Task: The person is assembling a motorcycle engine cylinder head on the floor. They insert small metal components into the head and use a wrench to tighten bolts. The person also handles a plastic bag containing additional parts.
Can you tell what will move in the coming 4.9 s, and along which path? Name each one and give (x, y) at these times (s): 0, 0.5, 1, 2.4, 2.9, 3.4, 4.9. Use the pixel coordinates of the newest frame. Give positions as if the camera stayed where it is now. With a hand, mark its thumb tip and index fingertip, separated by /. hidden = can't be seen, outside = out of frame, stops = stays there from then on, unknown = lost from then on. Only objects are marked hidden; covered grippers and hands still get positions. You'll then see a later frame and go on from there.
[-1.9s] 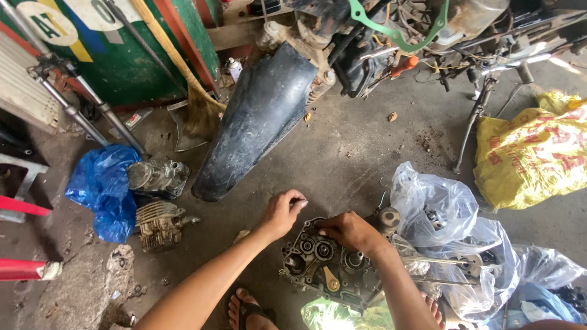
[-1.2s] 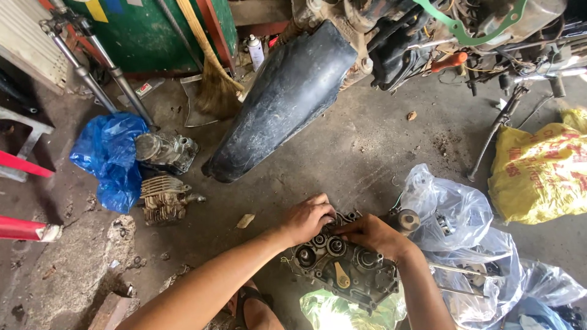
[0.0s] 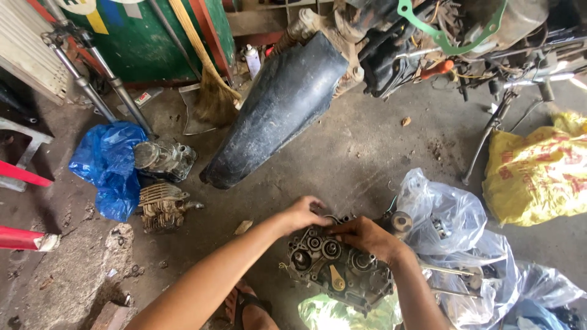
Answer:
left hand: (329, 225)/(325, 208) (310, 170)/(311, 167) (355, 214)/(364, 201) (322, 214)/(324, 210) (323, 223)/(320, 218) (313, 216)/(314, 223) (316, 231)/(318, 225)
right hand: (336, 240)/(326, 233) (372, 183)/(353, 182) (394, 182)/(343, 178) (372, 188)/(353, 182) (372, 187)/(353, 183) (371, 188)/(351, 184) (342, 233)/(346, 235)

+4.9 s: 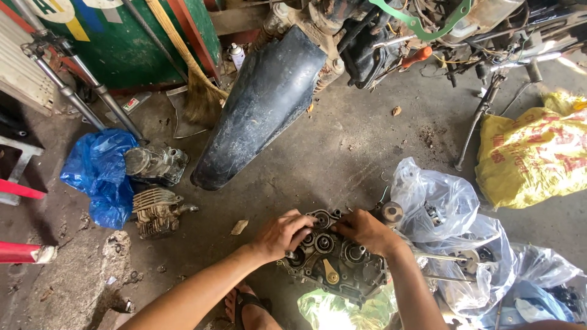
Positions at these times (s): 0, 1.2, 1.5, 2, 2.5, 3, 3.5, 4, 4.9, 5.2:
small star-shaped metal plate: hidden hidden hidden hidden hidden hidden hidden (366, 193) (355, 190) (355, 190)
left hand: (310, 228)/(312, 222) (313, 238)/(311, 234) (313, 236)/(311, 231) (315, 224)/(316, 219) (313, 224)/(312, 223) (319, 222)/(313, 204) (299, 183)/(299, 187) (346, 207)/(349, 202) (349, 214)/(352, 210) (353, 214)/(355, 211)
right hand: (335, 228)/(339, 230) (334, 231)/(328, 226) (334, 228)/(329, 226) (335, 228)/(328, 225) (331, 231)/(326, 227) (334, 229)/(328, 225) (337, 201)/(330, 215) (379, 179)/(354, 167) (367, 178)/(342, 174) (368, 178)/(339, 173)

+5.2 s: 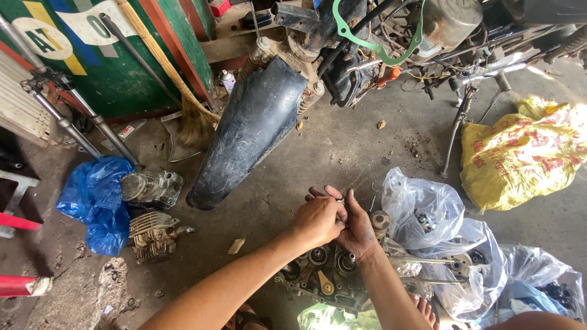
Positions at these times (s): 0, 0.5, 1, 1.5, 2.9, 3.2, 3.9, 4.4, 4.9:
small star-shaped metal plate: (340, 201) (340, 200) hidden hidden (346, 206) (346, 205) (342, 204) (330, 210) (321, 206)
left hand: (341, 224)/(343, 221) (341, 222)/(344, 218) (334, 219)/(334, 221) (333, 223)/(331, 224) (305, 226)/(304, 223) (304, 224)/(305, 222) (306, 230)/(306, 210) (328, 214)/(328, 206) (316, 209)/(317, 206)
right hand: (352, 189)/(325, 186) (351, 189)/(323, 184) (344, 191)/(318, 188) (344, 193)/(318, 192) (355, 192)/(339, 196) (354, 192)/(338, 196) (353, 192)/(332, 192) (353, 190)/(316, 199) (330, 202)/(327, 204)

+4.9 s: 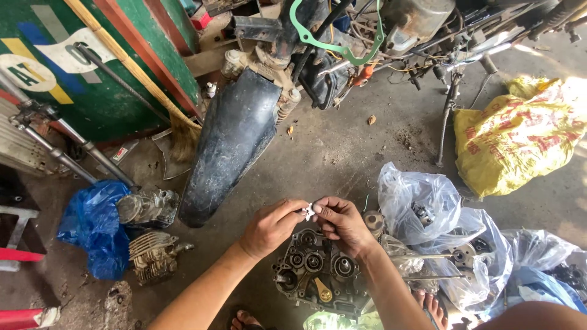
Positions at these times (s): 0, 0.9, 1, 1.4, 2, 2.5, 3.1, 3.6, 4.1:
small star-shaped metal plate: (308, 212) (312, 207) (312, 209) (312, 210) (304, 211) (308, 233) (306, 229) stops
left hand: (301, 215)/(302, 213) (304, 216)/(307, 207) (303, 214)/(306, 207) (309, 220)/(312, 204) (303, 222)/(301, 208) (301, 238)/(301, 231) (302, 235)/(304, 221) (301, 239)/(302, 225) (297, 234)/(299, 221)
right hand: (318, 207)/(316, 209) (320, 208)/(316, 202) (320, 208)/(315, 203) (321, 207)/(317, 205) (314, 212)/(310, 203) (320, 232)/(314, 227) (314, 227)/(310, 224) (312, 227)/(309, 222) (311, 227)/(307, 220)

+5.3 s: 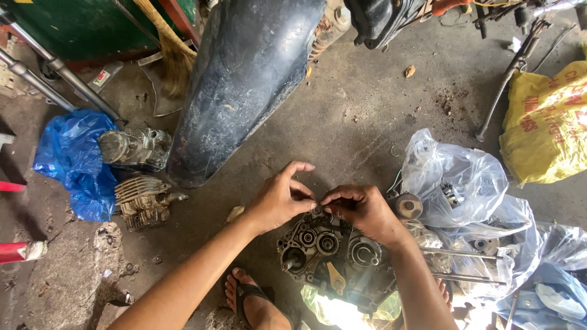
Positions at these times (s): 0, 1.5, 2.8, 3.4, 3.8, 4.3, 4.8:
left hand: (313, 206)/(312, 169) (302, 233)/(316, 227) (316, 248)/(315, 227) (298, 221)/(319, 211) (299, 223)/(319, 213) (303, 225)/(322, 215) (305, 225)/(324, 214)
right hand: (330, 212)/(324, 202) (332, 215)/(329, 202) (353, 183)/(348, 182) (336, 180)/(327, 183) (322, 204)/(324, 194) (323, 212)/(319, 206) (325, 211)/(321, 202)

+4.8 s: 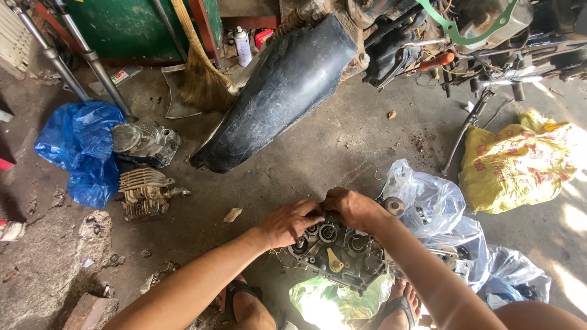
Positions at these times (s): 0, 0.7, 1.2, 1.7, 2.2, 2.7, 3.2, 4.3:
clear plastic bag of small metal parts: (424, 201) (424, 201) (424, 201) (424, 201) (424, 201) (413, 208) (423, 214) (433, 204)
L-shaped metal wrench: hidden hidden hidden hidden hidden hidden (380, 219) (404, 191)
left hand: (306, 225)/(324, 216) (309, 226)/(322, 218) (307, 223)/(321, 218) (312, 227)/(320, 220) (304, 227)/(325, 220) (279, 243)/(290, 237) (278, 242)/(275, 233) (291, 236)/(310, 226)
right hand: (327, 211)/(322, 205) (326, 215)/(326, 206) (327, 212)/(322, 205) (326, 215)/(323, 207) (357, 161)/(360, 155) (383, 216)/(377, 208) (408, 208)/(407, 209) (416, 184)/(415, 174)

